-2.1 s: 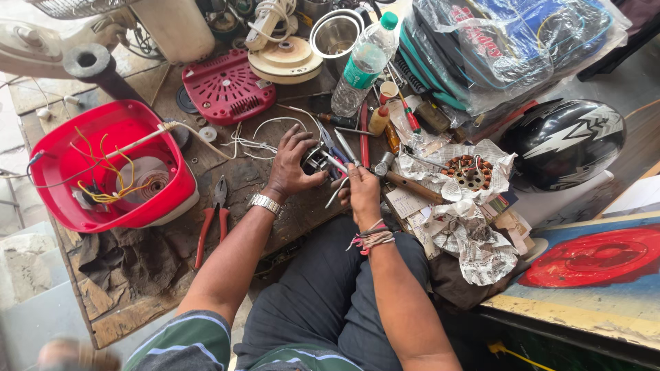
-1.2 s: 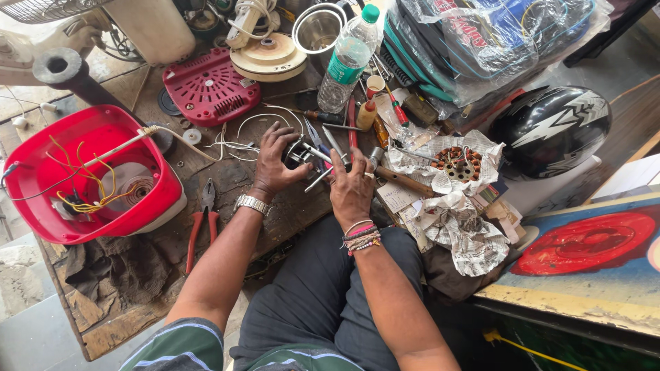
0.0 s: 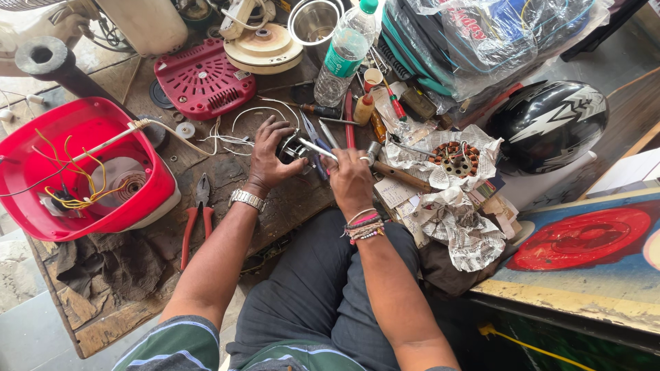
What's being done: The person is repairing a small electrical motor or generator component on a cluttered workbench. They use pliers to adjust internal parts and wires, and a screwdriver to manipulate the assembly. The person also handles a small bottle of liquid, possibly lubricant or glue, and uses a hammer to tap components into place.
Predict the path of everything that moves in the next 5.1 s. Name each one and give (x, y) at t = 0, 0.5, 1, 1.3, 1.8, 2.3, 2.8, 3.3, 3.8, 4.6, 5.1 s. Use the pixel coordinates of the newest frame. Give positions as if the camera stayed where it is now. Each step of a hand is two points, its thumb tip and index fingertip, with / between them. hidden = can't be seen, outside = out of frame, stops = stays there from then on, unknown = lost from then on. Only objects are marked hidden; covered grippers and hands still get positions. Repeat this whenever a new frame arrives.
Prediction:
metal T-handle socket wrench: (324, 154) (323, 154) (321, 152) (322, 155) (321, 151) (321, 150) (339, 151) (321, 174) (311, 172) (319, 168) (311, 179)
left hand: (305, 161)/(292, 131) (305, 162)/(292, 131) (305, 161)/(293, 131) (305, 161)/(292, 131) (303, 159)/(291, 129) (302, 159)/(290, 130) (305, 162)/(294, 132) (297, 142)/(287, 121) (296, 142)/(284, 121) stops
right hand: (320, 156)/(333, 147) (323, 172)/(324, 144) (328, 148)/(328, 158) (323, 162)/(350, 123) (329, 160)/(333, 136) (321, 151)/(323, 144) (349, 150)/(341, 146) (320, 177)/(322, 167) (316, 175)/(309, 165) (316, 171)/(321, 152) (313, 186)/(303, 161)

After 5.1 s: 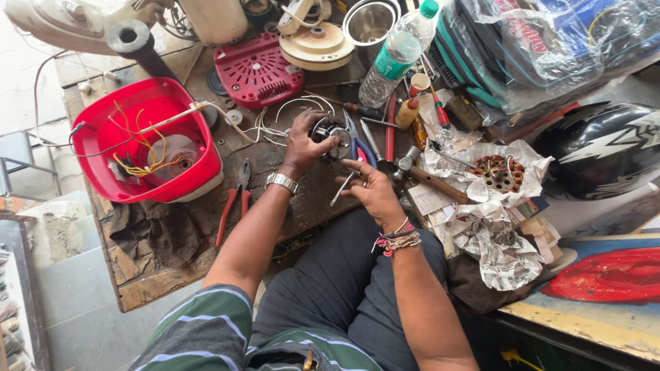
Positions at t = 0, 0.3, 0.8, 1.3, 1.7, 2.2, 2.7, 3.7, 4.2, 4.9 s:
right hand: (349, 185)/(342, 159) (354, 180)/(355, 154) (354, 162)/(356, 156) (351, 174)/(357, 140) (357, 188)/(356, 149) (362, 183)/(353, 152) (363, 180)/(351, 153) (349, 167)/(355, 165) (353, 184)/(348, 156) (353, 172)/(351, 155)

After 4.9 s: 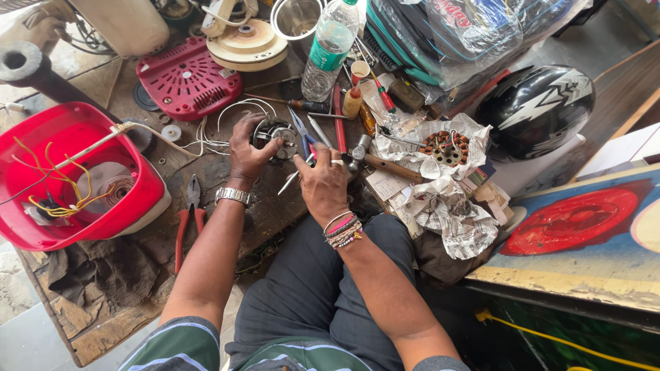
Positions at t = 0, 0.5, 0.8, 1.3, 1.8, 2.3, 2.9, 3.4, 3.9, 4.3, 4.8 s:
right hand: (302, 173)/(297, 155) (293, 167)/(316, 136) (300, 196)/(304, 148) (307, 183)/(299, 152) (308, 177)/(305, 152) (298, 166)/(316, 138) (301, 179)/(306, 152) (303, 172)/(306, 128) (307, 182)/(302, 152) (296, 169)/(308, 160) (306, 183)/(297, 150)

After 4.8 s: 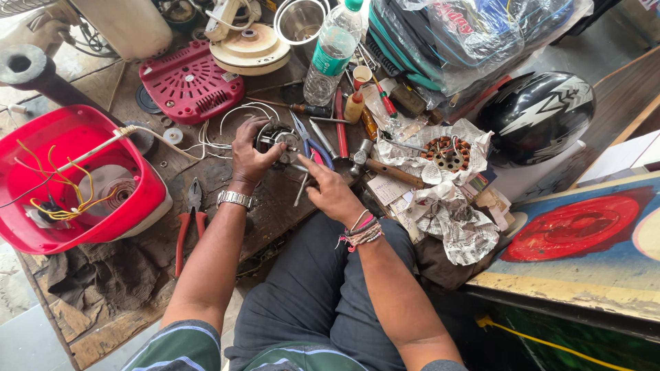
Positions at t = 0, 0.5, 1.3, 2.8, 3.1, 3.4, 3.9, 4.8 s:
right hand: (308, 186)/(299, 153) (302, 186)/(311, 144) (312, 181)/(305, 155) (296, 173)/(304, 158) (301, 180)/(302, 151) (306, 186)/(304, 160) (308, 170)/(324, 146) (299, 177)/(306, 157)

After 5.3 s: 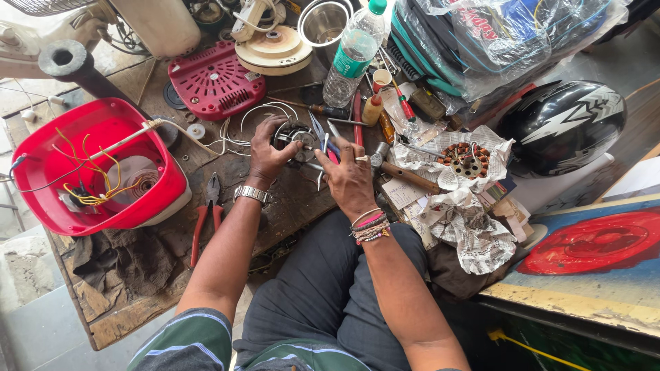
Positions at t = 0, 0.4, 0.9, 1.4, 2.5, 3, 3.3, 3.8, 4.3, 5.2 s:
right hand: (327, 176)/(319, 152) (312, 177)/(325, 171) (318, 178)/(308, 160) (329, 178)/(316, 161) (328, 186)/(324, 146) (325, 181)/(320, 158) (311, 167)/(316, 184) (329, 188)/(314, 157) (309, 175)/(319, 173) (327, 189)/(305, 162)

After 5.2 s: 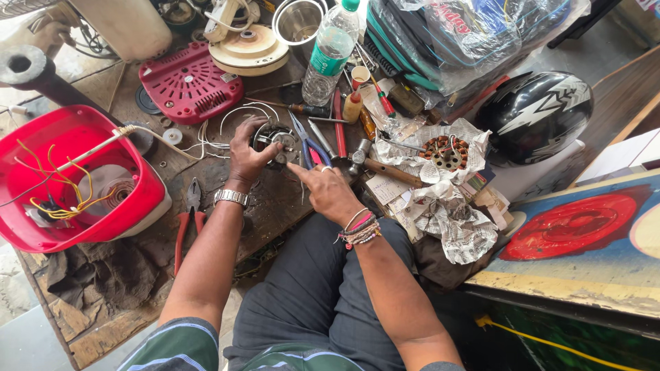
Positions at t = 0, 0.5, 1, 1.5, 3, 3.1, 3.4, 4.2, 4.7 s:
right hand: (314, 188)/(291, 162) (300, 177)/(307, 170) (292, 180)/(302, 163) (300, 184)/(298, 144) (312, 177)/(297, 157) (312, 174)/(298, 155) (292, 177)/(308, 179) (305, 164)/(298, 156) (313, 175)/(308, 152)

